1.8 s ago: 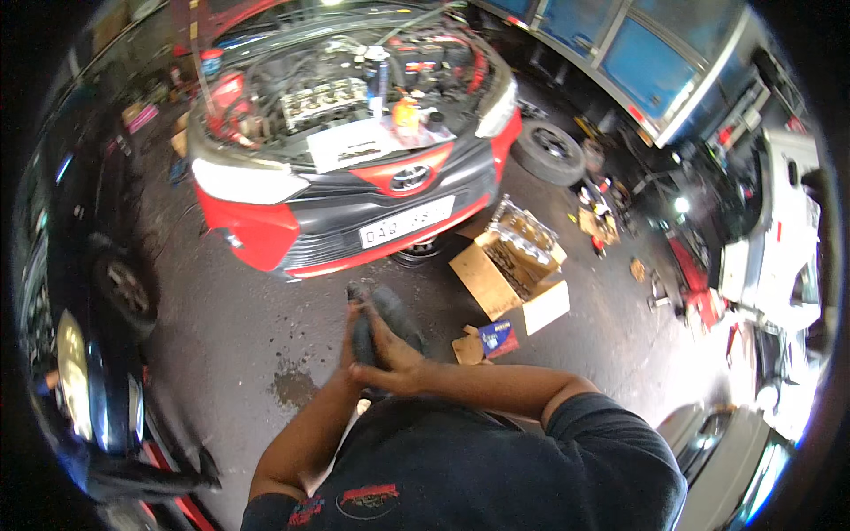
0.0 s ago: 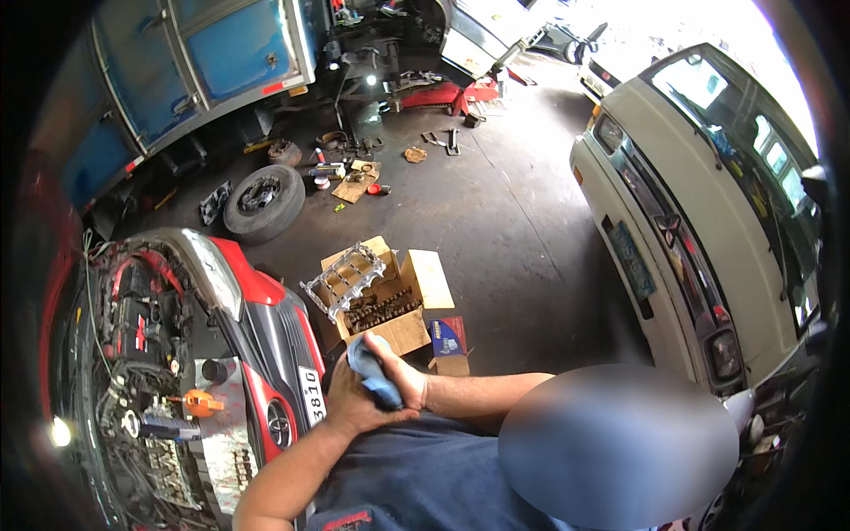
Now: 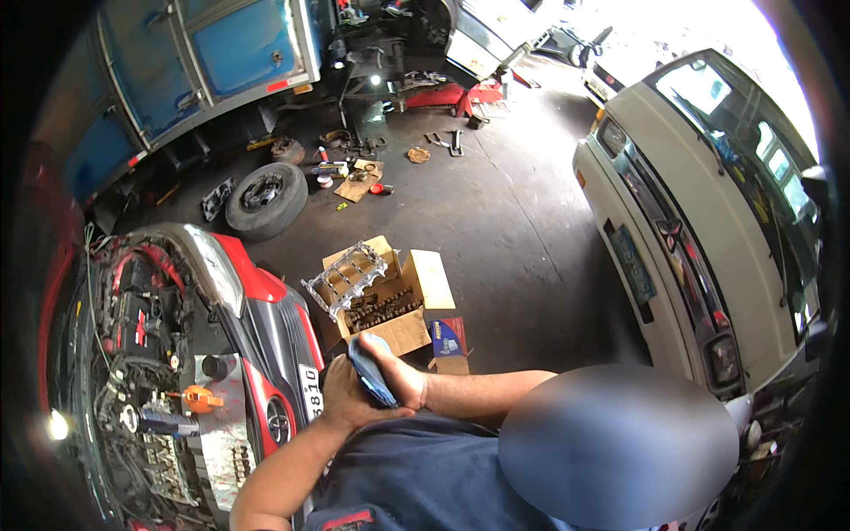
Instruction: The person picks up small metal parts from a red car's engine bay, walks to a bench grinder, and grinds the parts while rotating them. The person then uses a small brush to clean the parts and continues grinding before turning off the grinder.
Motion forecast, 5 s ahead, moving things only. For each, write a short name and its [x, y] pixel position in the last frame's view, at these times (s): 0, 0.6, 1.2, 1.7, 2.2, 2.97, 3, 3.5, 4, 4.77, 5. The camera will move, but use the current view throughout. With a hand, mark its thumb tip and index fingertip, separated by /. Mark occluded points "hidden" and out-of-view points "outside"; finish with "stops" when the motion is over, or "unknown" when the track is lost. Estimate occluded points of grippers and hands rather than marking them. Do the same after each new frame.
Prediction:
blue cloth rag: [372, 372] [370, 347] [188, 318] stops
left hand: [398, 403]/[362, 345] [360, 398]/[327, 371] outside outside outside/[353, 523] outside/[278, 528] outside/[284, 523] [368, 508]/[377, 489] outside/[344, 524] outside/[348, 502] outside/[358, 503]
right hand: [367, 331]/[342, 362] [330, 341]/[329, 365] [140, 304]/[137, 274] [403, 482]/[391, 507] [422, 438]/[422, 445] [335, 400]/[312, 399] [337, 397]/[313, 396] [320, 417]/[297, 415] [351, 377]/[347, 373] [381, 355]/[377, 352] [374, 361]/[371, 355]

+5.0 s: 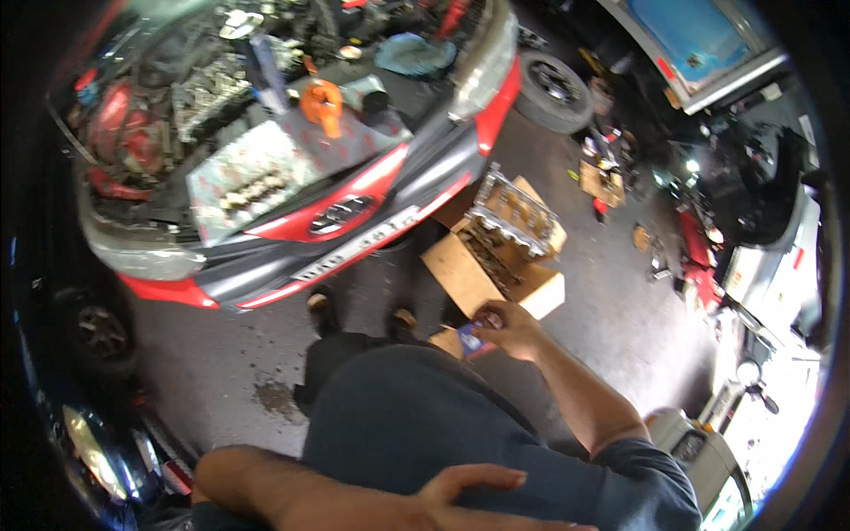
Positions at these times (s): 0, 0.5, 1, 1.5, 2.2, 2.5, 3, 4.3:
right hand: [472, 331]/[475, 320] [454, 355]/[452, 343] [381, 327]/[384, 322] [376, 377]/[380, 375] [348, 380]/[354, 383] [341, 240]/[346, 230] [291, 188]/[300, 181] [275, 191]/[283, 189]

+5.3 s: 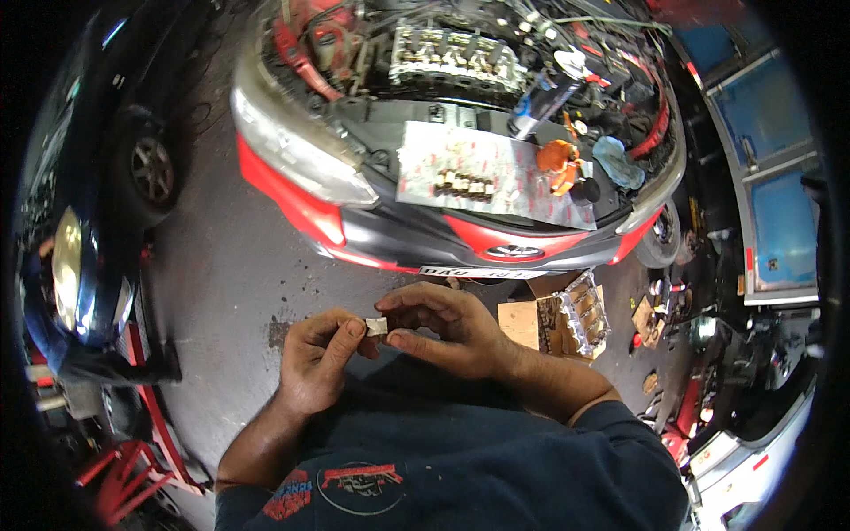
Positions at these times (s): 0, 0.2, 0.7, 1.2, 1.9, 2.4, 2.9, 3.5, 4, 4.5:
small metal rocker arm: [377, 327] [295, 389] [209, 454] [179, 483] outside outside outside hidden hidden hidden
small piece of masking tape: [376, 325] [299, 386] [212, 450] [184, 482] outside outside outside outside hidden hidden
left hand: [357, 326]/[371, 337] [287, 393]/[297, 387] [222, 455]/[207, 452] [203, 485]/[185, 483] outside outside outside outside outside unknown
right hand: [398, 342]/[381, 310] [322, 395]/[306, 372] [227, 451]/[223, 437] [191, 476]/[184, 471] outside outside outside outside unknown

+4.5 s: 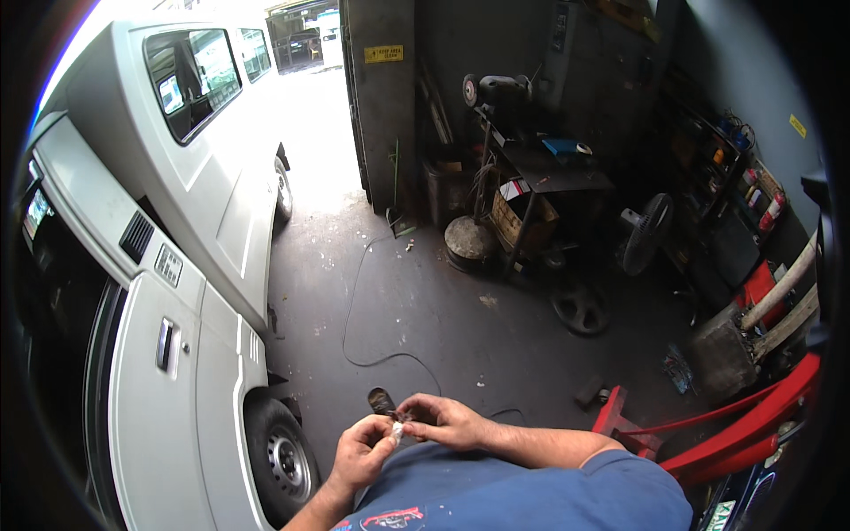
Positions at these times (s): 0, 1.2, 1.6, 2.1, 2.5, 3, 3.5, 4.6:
small metal rocker arm: [397, 419] [460, 179] [488, 147] [501, 142] [511, 138] [513, 201] [499, 229] [503, 148]
small piece of masking tape: [397, 429] [394, 213] [419, 174] [438, 146] hidden hidden hidden hidden
left hand: [395, 440]/[396, 438] [392, 209]/[392, 212] [415, 187]/[416, 188] [437, 145]/[434, 147] [443, 140]/[439, 144] [450, 137]/[447, 140] [443, 142]/[441, 143] [497, 148]/[499, 149]
right hand: [407, 422]/[400, 415] [460, 177]/[456, 183] [481, 143]/[481, 148] [502, 128]/[505, 126] [507, 137]/[514, 138] [507, 199]/[513, 203] [493, 227]/[496, 232] [499, 146]/[504, 146]

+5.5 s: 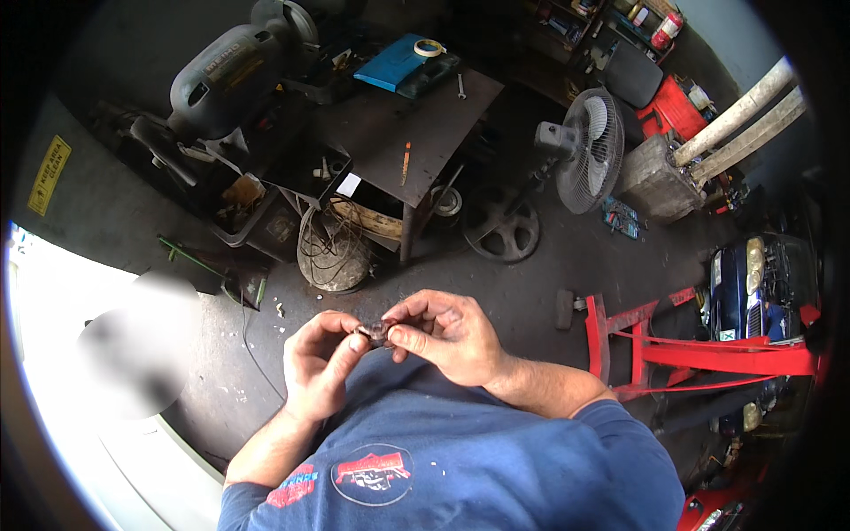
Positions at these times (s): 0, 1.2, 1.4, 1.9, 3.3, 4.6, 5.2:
small metal rocker arm: [376, 332] [249, 290] [219, 289] [210, 280] hidden hidden hidden
left hand: [358, 338]/[357, 326] [239, 303]/[240, 290] [212, 303]/[218, 295] [211, 293]/[211, 284] unknown
right hand: [396, 333]/[387, 321] [261, 295]/[258, 279] [226, 294]/[223, 280] [214, 276]/[210, 271] [455, 292]/[458, 290] [429, 289]/[432, 289] [440, 305]/[442, 307]

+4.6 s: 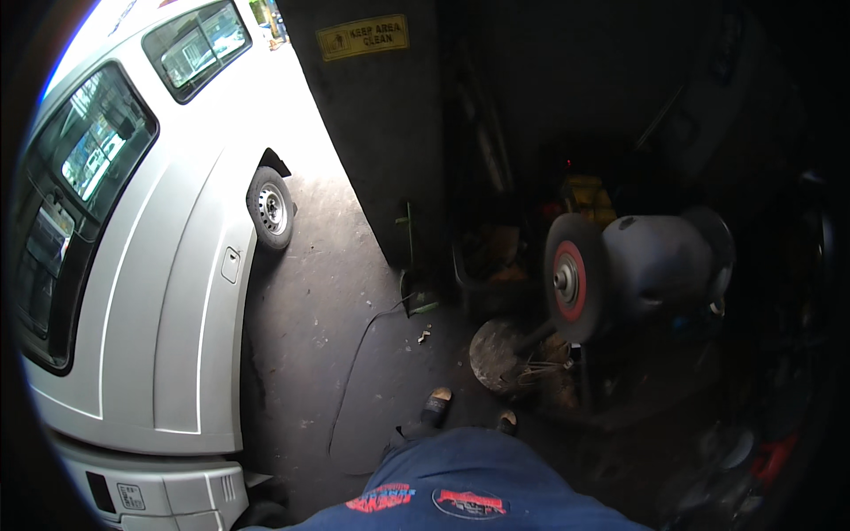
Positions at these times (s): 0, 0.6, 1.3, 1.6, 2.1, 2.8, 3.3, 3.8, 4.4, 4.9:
small metal rocker arm: hidden hidden hidden hidden [566, 433] [562, 440] [551, 377] [553, 339] [554, 337] [551, 333]
right hand: [554, 486]/[553, 483] [547, 501]/[543, 498] [564, 493]/[559, 486] [573, 465]/[573, 463] [553, 445]/[549, 436] [557, 446]/[551, 436] [553, 392]/[555, 368] [563, 348]/[562, 341] [565, 341]/[558, 337] [561, 337]/[558, 333]

